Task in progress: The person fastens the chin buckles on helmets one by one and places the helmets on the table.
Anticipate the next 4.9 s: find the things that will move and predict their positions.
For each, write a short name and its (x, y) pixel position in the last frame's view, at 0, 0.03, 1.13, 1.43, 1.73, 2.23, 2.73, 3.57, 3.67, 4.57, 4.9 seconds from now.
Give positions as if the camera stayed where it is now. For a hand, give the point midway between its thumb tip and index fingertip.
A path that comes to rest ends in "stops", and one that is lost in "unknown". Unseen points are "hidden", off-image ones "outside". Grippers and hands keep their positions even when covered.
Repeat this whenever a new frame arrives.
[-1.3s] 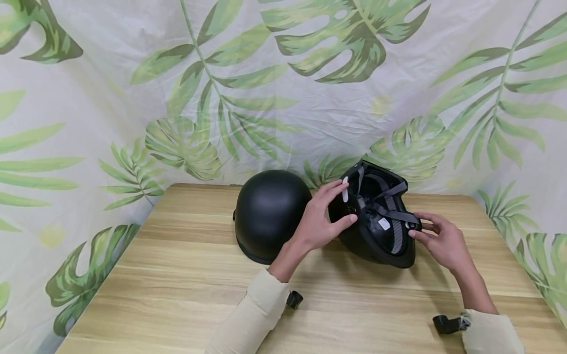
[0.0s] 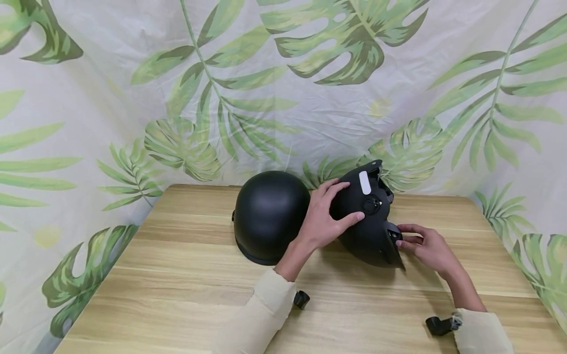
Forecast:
black helmet: (366, 216) (366, 216) (368, 216) (368, 216) (368, 217) (369, 218) (369, 218) (375, 218) (377, 218) (383, 216) (387, 216)
right hand: (383, 235) (383, 235) (388, 229) (393, 213) (392, 200) (380, 199) (377, 200) (398, 196) (404, 196) (420, 198) (424, 194)

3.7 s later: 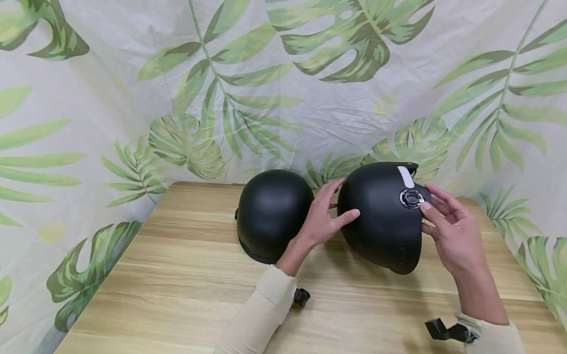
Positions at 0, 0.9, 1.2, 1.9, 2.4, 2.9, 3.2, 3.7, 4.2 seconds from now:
black helmet: (381, 216) (388, 214) (391, 215) (393, 217) (391, 218) (389, 220) (389, 221) (386, 222) hidden
left hand: (339, 194) (342, 195) (346, 198) (347, 203) (346, 204) (347, 206) stops
right hand: (409, 194) (425, 197) (429, 193) (423, 199) (417, 199) (415, 202) (414, 202) (412, 205) unknown

